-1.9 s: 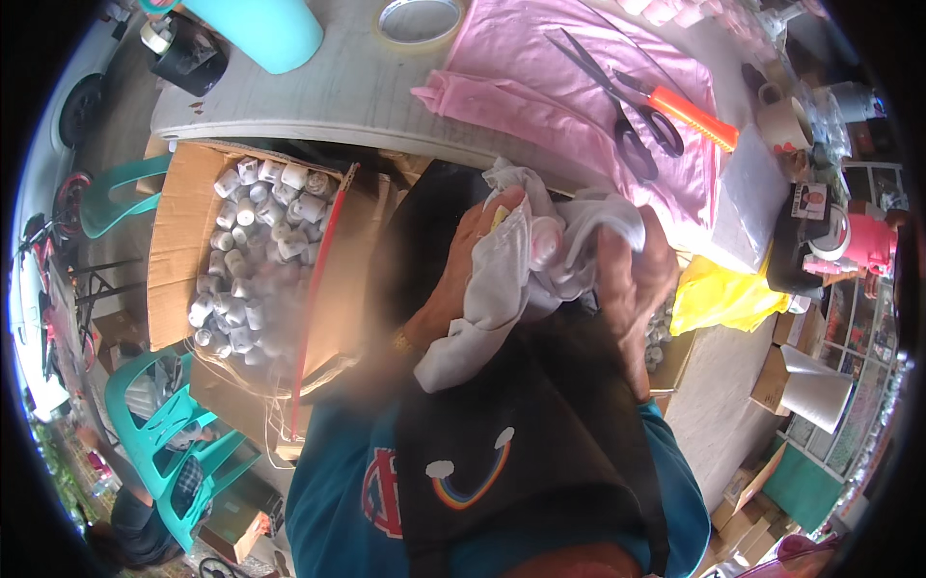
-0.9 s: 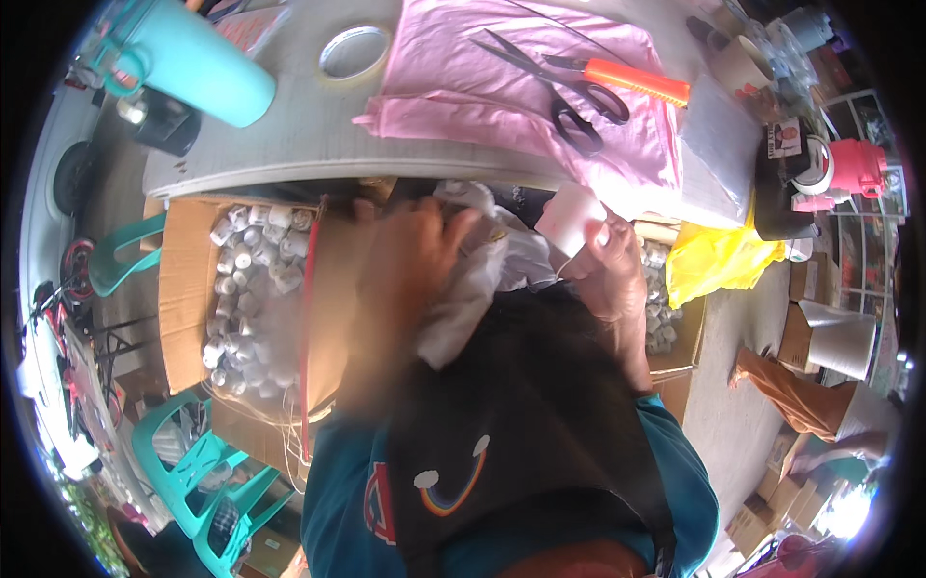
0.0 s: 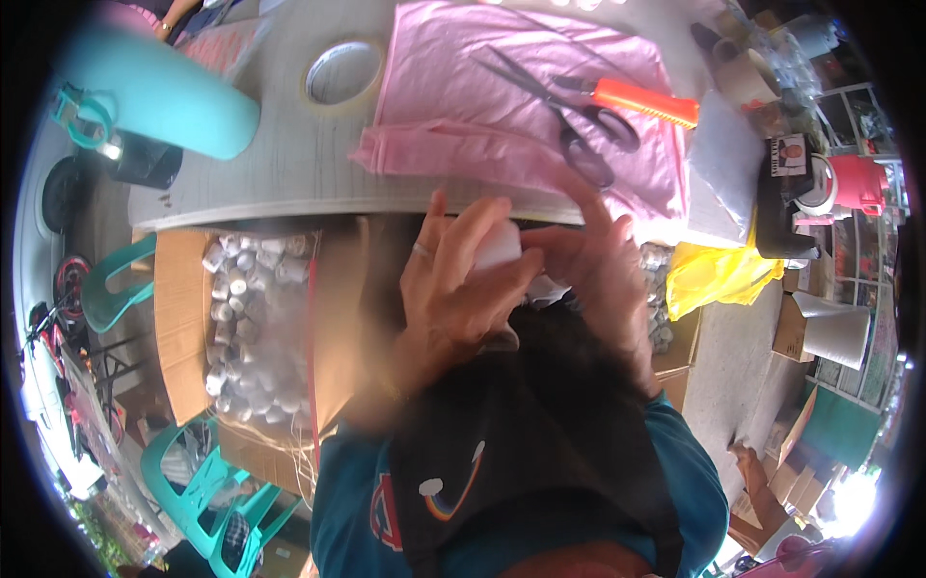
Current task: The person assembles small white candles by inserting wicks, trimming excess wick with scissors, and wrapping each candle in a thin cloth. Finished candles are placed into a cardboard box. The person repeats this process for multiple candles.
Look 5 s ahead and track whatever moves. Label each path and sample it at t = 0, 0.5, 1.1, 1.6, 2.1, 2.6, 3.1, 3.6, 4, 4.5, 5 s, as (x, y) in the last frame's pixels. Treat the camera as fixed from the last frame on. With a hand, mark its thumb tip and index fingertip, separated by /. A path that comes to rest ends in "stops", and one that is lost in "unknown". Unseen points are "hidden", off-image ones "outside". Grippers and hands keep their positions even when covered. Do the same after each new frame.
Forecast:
small white and pink candle: (496, 246) (485, 254) (480, 249) (471, 246) (470, 246) (455, 238) (463, 241) (488, 250) (502, 248) (497, 307) (491, 309)
long white wick string: hidden hidden (539, 250) (513, 261) (516, 255) (502, 240) (523, 256) (530, 257) (453, 240) (480, 242) (508, 245)
left hand: (519, 270)/(532, 249) (517, 268)/(530, 263) (467, 269)/(480, 180) (433, 263)/(478, 203) (458, 267)/(471, 197) (471, 272)/(441, 166) (483, 273)/(450, 166) (508, 291)/(473, 174) (515, 282)/(473, 164) (502, 331)/(489, 179) (481, 311)/(497, 191)
right hand: (639, 212)/(550, 179) (621, 229)/(529, 190) (554, 259)/(564, 246) (521, 268)/(536, 256) (525, 259)/(536, 248) (531, 268)/(519, 245) (531, 277)/(532, 246) (536, 266)/(532, 255) (528, 274)/(534, 239) (499, 290)/(494, 267) (509, 285)/(507, 277)

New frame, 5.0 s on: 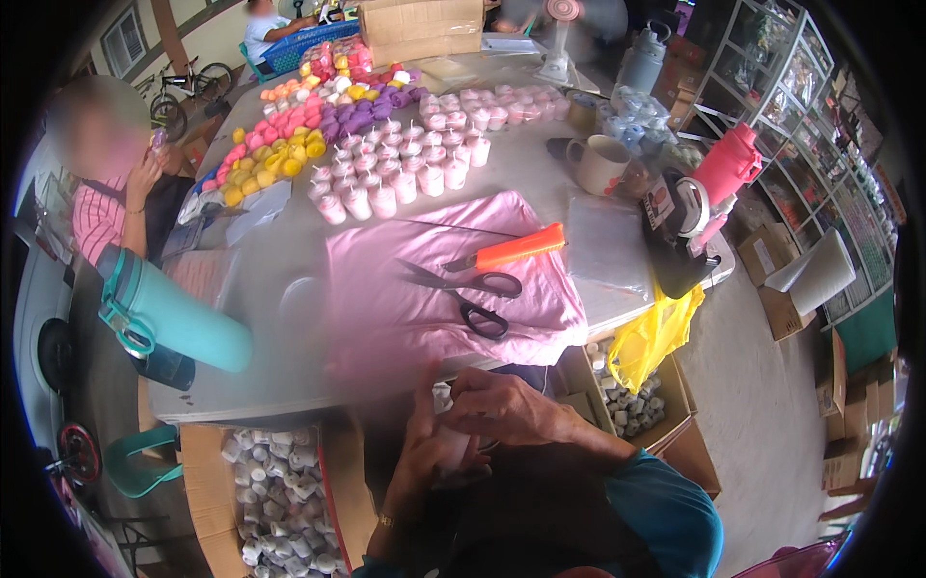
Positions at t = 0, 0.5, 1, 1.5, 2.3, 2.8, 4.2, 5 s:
small white and pink candle: (456, 447) (452, 442) hidden hidden hidden hidden hidden (432, 415)
long white wick string: (451, 399) (471, 393) (476, 407) (460, 394) (451, 389) (461, 391) (453, 397) (403, 378)
left hand: (445, 449)/(435, 363) (454, 408)/(466, 408) (472, 411)/(473, 403) (456, 402)/(453, 399) (450, 402)/(448, 397) (453, 407)/(453, 396) (446, 406)/(445, 400) (472, 425)/(402, 354)
right hand: (463, 426)/(458, 421) (483, 381)/(487, 378) (474, 402)/(478, 393) (466, 395)/(467, 388) (461, 393)/(457, 385) (464, 389)/(465, 381) (470, 398)/(459, 391) (456, 436)/(439, 395)

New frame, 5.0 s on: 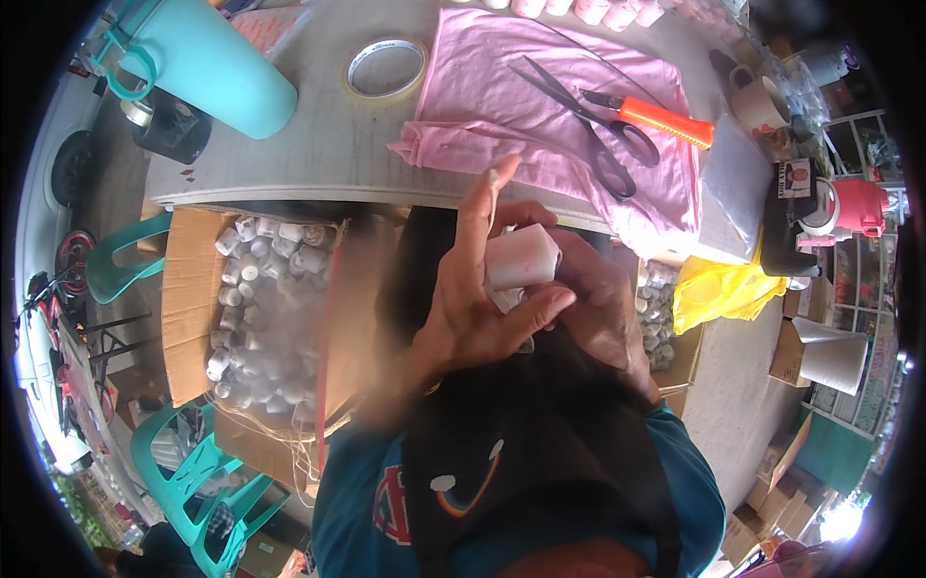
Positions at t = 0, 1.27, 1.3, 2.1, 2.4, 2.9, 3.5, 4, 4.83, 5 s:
small white and pink candle: (521, 257) (531, 288) (529, 284) (546, 251) (492, 227) (458, 223) (292, 197) (387, 236) (447, 263) (447, 261)
black scissors: (590, 120) (590, 120) (590, 120) (590, 120) (590, 120) (590, 120) (606, 119) (648, 253) (538, 278) (539, 277)
long white wick string: (493, 195) (620, 399) (602, 392) (622, 225) (603, 194) (518, 204) (439, 175) (457, 120) (491, 134) (491, 133)
left hand: (560, 289)/(517, 161) (521, 280)/(556, 263) (511, 273)/(555, 256) (578, 292)/(545, 212) (489, 267)/(498, 172) (429, 198)/(458, 181) (260, 185)/(310, 128) (327, 209)/(408, 125) (419, 236)/(508, 173) (418, 231)/(508, 173)
right hand: (523, 294)/(522, 234) (643, 259)/(598, 270) (644, 263)/(600, 272) (656, 169)/(651, 155) (642, 171)/(647, 159) (629, 171)/(625, 126) (643, 153)/(624, 106) (700, 339)/(614, 255) (555, 337)/(533, 268) (550, 333)/(533, 268)

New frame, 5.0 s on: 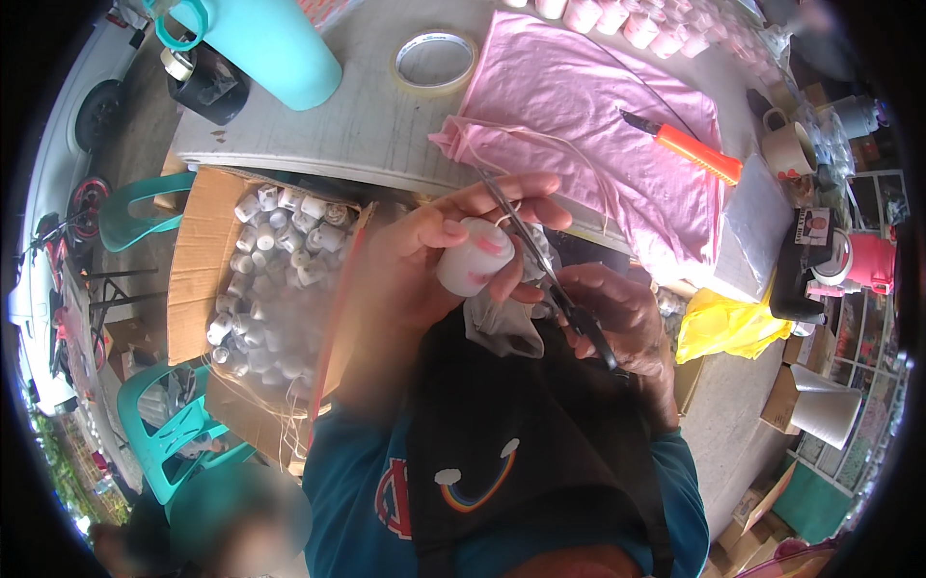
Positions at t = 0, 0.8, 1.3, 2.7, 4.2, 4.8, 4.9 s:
small white and pink candle: (475, 257) (500, 146) (697, 62) hidden hidden hidden hidden
small white and pink candle: hidden hidden hidden hidden (267, 247) (604, 303) (639, 306)
black scissors: (558, 286) (616, 131) stops
long white wick string: (535, 140) (551, 199) (489, 126) (428, 272) hidden hidden hidden
left hand: (453, 224)/(544, 181) (515, 170)/(449, 76) (529, 194)/(544, 162) (281, 259)/(274, 250) (267, 247)/(258, 229) (618, 324)/(635, 270) (599, 308)/(595, 262)
right hand: (561, 343)/(552, 277) (630, 172)/(630, 132) (685, 65)/(705, 50) (499, 269)/(493, 269) (651, 289)/(667, 250) (591, 314)/(610, 271) (640, 319)/(665, 281)

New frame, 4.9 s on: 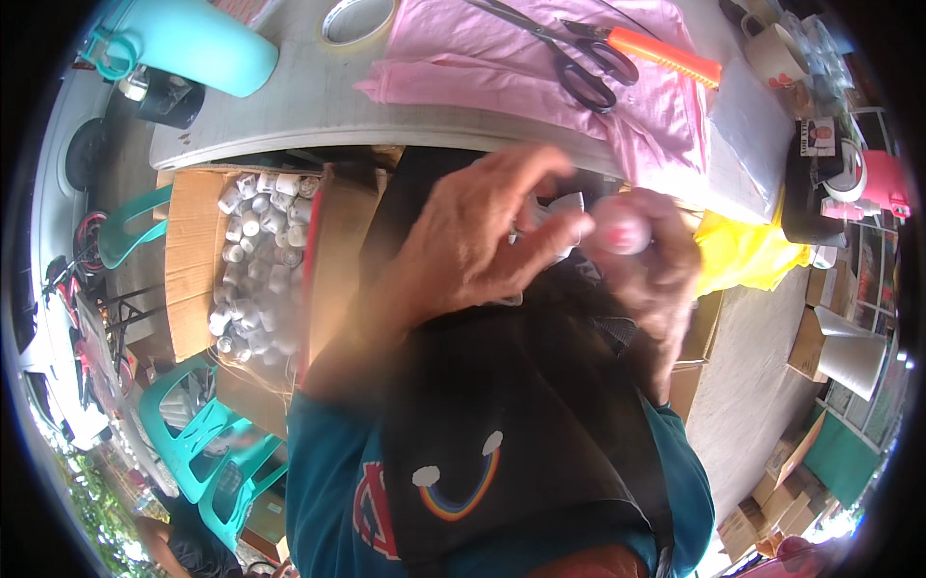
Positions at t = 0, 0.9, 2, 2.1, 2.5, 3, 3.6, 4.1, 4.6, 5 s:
small white and pink candle: (619, 228) (580, 217) (546, 217) (542, 224) (430, 206) (459, 200) (488, 194) (520, 198) (535, 207) (568, 217)
white wiping cloth: (550, 224) (492, 245) (493, 229) (491, 231) (438, 200) (466, 214) (450, 200) (481, 203) (494, 216) (492, 227)
long white wick string: hidden (448, 331) (522, 348) (514, 363) (518, 319) hidden hidden (561, 295) (561, 301) hidden
left hand: (565, 231)/(553, 180) (471, 226)/(520, 196) (504, 209)/(477, 189) (505, 213)/(482, 188) (463, 220)/(444, 166) (516, 235)/(506, 187) (499, 237)/(493, 195) (504, 226)/(501, 191) (511, 230)/(513, 199) (512, 235)/(518, 209)
right hand: (623, 243)/(647, 197) (567, 261)/(597, 180) (563, 252)/(601, 196) (555, 260)/(599, 201) (546, 256)/(568, 177) (477, 257)/(484, 238) (502, 242)/(507, 227) (609, 219)/(639, 212) (576, 247)/(613, 170) (552, 245)/(580, 178)

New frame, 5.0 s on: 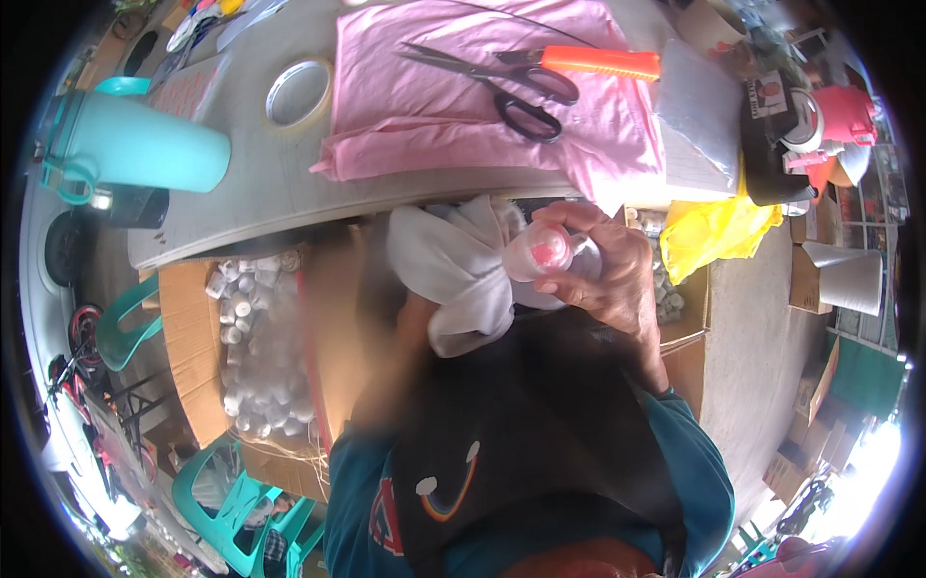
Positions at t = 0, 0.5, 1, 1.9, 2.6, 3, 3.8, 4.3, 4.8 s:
small white and pink candle: (538, 251) (516, 220) (470, 238) (472, 240) hidden hidden (480, 185) (491, 203) (497, 214)
white wiping cloth: (470, 267) (517, 283) stops
long white wick string: hidden hidden hidden hidden hidden (536, 186) (568, 195) (520, 202) (519, 228)
left hand: (491, 271)/(491, 244) (499, 303)/(481, 191) (494, 245)/(490, 212) (512, 241)/(500, 226) (489, 249)/(486, 239) (522, 195)/(515, 200) (535, 207)/(439, 97) (498, 209)/(497, 152) (494, 218)/(512, 162)
right hand: (529, 281)/(541, 212) (507, 244)/(521, 180) (540, 207)/(523, 162) (531, 220)/(526, 179) (531, 246)/(534, 223) (535, 210)/(541, 188) (553, 198)/(559, 185) (530, 212)/(533, 193) (539, 224)/(534, 208)

